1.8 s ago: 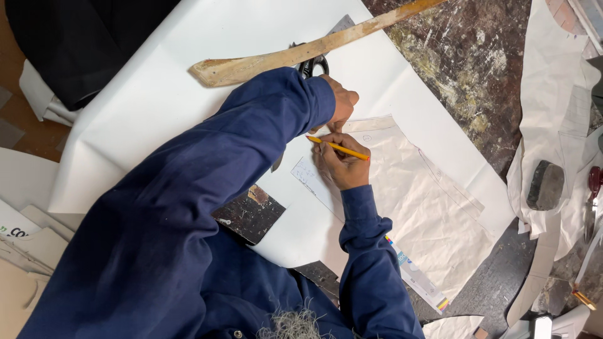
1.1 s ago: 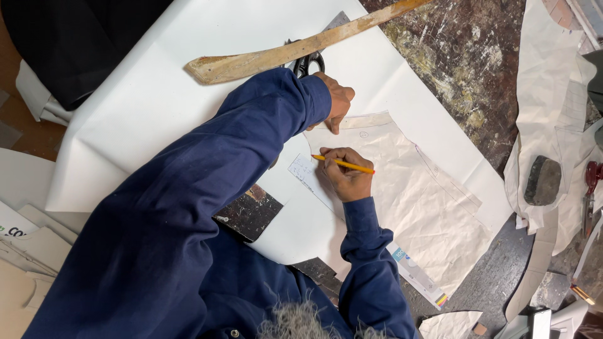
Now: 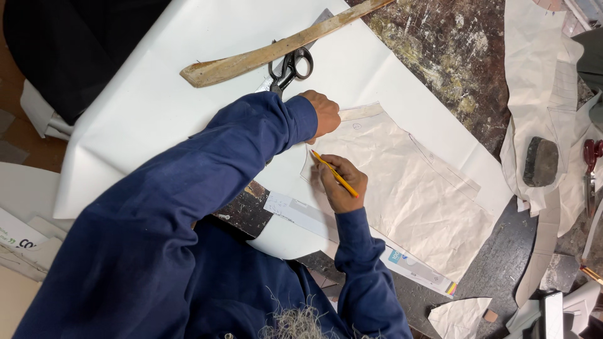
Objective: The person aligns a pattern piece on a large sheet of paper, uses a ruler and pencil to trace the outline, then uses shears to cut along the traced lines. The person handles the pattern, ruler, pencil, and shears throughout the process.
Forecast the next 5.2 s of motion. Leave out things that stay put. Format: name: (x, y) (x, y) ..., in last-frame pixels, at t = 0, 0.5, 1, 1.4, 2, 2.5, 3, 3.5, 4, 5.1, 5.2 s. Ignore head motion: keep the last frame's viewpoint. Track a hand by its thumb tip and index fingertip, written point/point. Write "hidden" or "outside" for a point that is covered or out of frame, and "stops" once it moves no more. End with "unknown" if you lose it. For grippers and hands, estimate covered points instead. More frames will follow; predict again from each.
yellow pencil: (335, 174) (347, 176) (355, 191) (331, 195) (328, 190) (359, 186) (353, 175) (337, 165) (333, 180) (319, 138) (319, 140)
left hand: (308, 139)/(318, 124) (308, 138)/(318, 131) (305, 155)/(318, 133) (301, 165)/(324, 129) (326, 136)/(332, 125) (305, 165)/(328, 127) (327, 131)/(326, 120) (327, 129)/(328, 120) (326, 130)/(326, 122) (305, 128)/(324, 122) (305, 128)/(325, 123)
right hand: (325, 168)/(324, 161) (335, 172)/(343, 154) (344, 178)/(346, 165) (316, 189)/(316, 181) (312, 186)/(310, 177) (340, 179)/(337, 175) (340, 168)/(335, 165) (322, 162)/(319, 158) (319, 172)/(316, 169) (305, 136)/(306, 127) (306, 136)/(307, 128)

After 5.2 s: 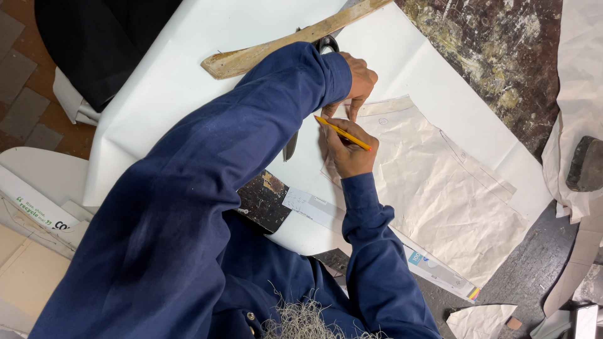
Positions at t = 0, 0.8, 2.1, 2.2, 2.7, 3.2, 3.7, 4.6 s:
yellow pencil: (342, 133) (399, 143) (412, 186) (433, 218) (516, 285) (575, 267) (509, 299) outside
crumpled beige paper pattern piece: (432, 191) (439, 186) (442, 202) (444, 200) (447, 212) (464, 223) (467, 214) (559, 270)
left hand: (328, 119)/(349, 113) (356, 136)/(352, 108) (357, 174)/(351, 117) (355, 174)/(350, 117) (337, 161)/(331, 104) (331, 158)/(338, 125) (322, 159)/(330, 126) (347, 170)/(344, 138)
right hand: (329, 129)/(330, 120) (387, 131)/(388, 126) (399, 170)/(401, 159) (419, 195)/(419, 184) (481, 255)/(493, 253) (503, 222)/(530, 217) (459, 262)/(469, 256) (542, 271)/(557, 279)

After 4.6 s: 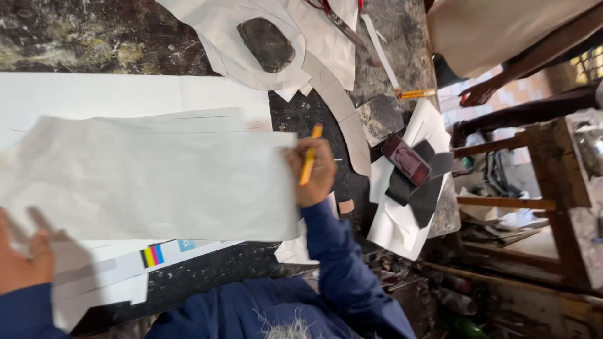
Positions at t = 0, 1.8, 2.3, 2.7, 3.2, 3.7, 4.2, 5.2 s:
yellow pencil: (310, 155) hidden (282, 39) (276, 32) (345, 79) stops
crumpled beige paper pattern piece: (141, 179) hidden (383, 181) stops
large black tailor's shears: outside outside outside outside outside outside outside (213, 311)
left hand: (46, 226)/(2, 206) (183, 253)/(178, 235) (185, 258)/(187, 239) (196, 216)/(190, 199) (188, 216)/(186, 206) outside outside (179, 294)/(194, 273)

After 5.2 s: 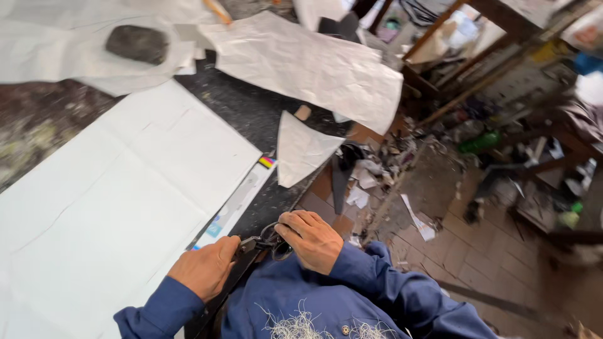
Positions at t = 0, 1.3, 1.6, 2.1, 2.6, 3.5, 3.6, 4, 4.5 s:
large black tailor's shears: (256, 243) (305, 181) (293, 182) (284, 177) (280, 171) (267, 162) (266, 160) (268, 161) (254, 148)
large white paper sheet: (94, 217) (94, 217) (94, 217) (77, 216) (70, 217) (70, 216) (70, 217) (59, 215) (57, 214)
left hand: (233, 264)/(231, 244) (252, 173)/(244, 163) (253, 173)/(241, 161) (251, 176)/(249, 167) stops
right hand: (290, 244)/(275, 225) (313, 185)/(326, 208) (302, 183)/(315, 206) (287, 189)/(304, 202) (284, 186)/(306, 200) (269, 174)/(290, 187) (269, 174)/(290, 187) (272, 177)/(291, 188) (253, 160)/(274, 175)

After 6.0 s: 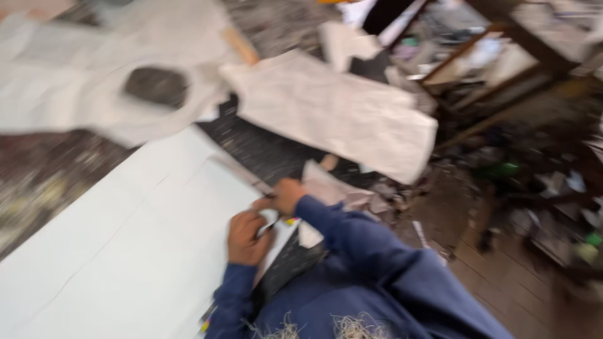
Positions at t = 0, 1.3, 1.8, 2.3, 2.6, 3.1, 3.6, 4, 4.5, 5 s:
large black tailor's shears: (256, 184) (251, 185) (256, 170) (238, 140) (232, 142) (228, 145) (228, 144) (225, 146) (225, 148) (235, 149)
large white paper sheet: (113, 254) (65, 315) stops
left hand: (268, 230)/(264, 224) (201, 223)/(184, 218) (206, 229)/(183, 214) (208, 232)/(185, 215) stops
right hand: (254, 210)/(271, 205) (247, 205)/(269, 213) (261, 174)/(284, 183) (250, 141)/(269, 124) (243, 139)/(263, 122) (240, 144)/(260, 125) (246, 145)/(259, 118) (245, 148)/(255, 117) (245, 149)/(256, 120) (259, 149)/(270, 125)

